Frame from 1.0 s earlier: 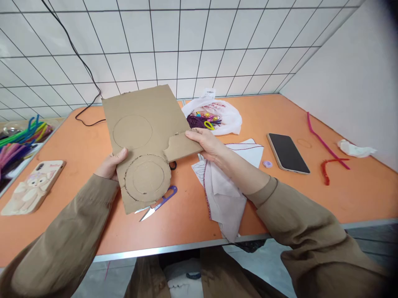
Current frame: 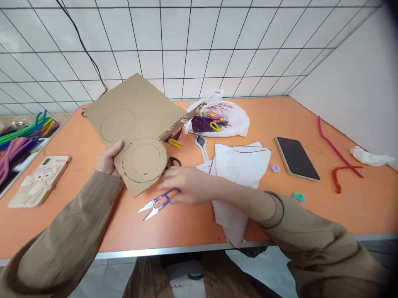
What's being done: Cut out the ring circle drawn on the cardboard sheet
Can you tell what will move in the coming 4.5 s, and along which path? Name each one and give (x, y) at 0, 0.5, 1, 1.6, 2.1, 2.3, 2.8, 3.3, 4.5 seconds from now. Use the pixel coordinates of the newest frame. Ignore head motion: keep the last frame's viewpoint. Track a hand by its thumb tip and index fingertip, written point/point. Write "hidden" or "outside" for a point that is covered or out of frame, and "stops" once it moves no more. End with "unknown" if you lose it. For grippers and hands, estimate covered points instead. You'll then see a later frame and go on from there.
brown cardboard sheet with drawn circles: (136, 129) (131, 125) (123, 122) (128, 123) (135, 125) (136, 125) (138, 124) (127, 121) (133, 105)
purple thread snips: (160, 202) (160, 195) (169, 169) (174, 149) hidden hidden hidden (162, 189) (168, 188)
black-handled scissors: (172, 162) (172, 162) (172, 162) (172, 162) (172, 162) (172, 162) (172, 162) (172, 162) (170, 171)
left hand: (123, 143)/(130, 136) (118, 141)/(124, 133) (110, 138)/(116, 129) (119, 140)/(122, 131) (126, 144)/(122, 129) (129, 145)/(126, 131) (129, 145)/(124, 130) (116, 140)/(117, 129) (119, 124)/(117, 112)
right hand: (169, 200)/(161, 193) (168, 201)/(162, 198) (178, 176)/(175, 170) (174, 154)/(170, 154) (171, 154)/(170, 156) (171, 155)/(173, 160) (173, 155)/(181, 165) (162, 189)/(163, 184) (181, 171)/(176, 165)

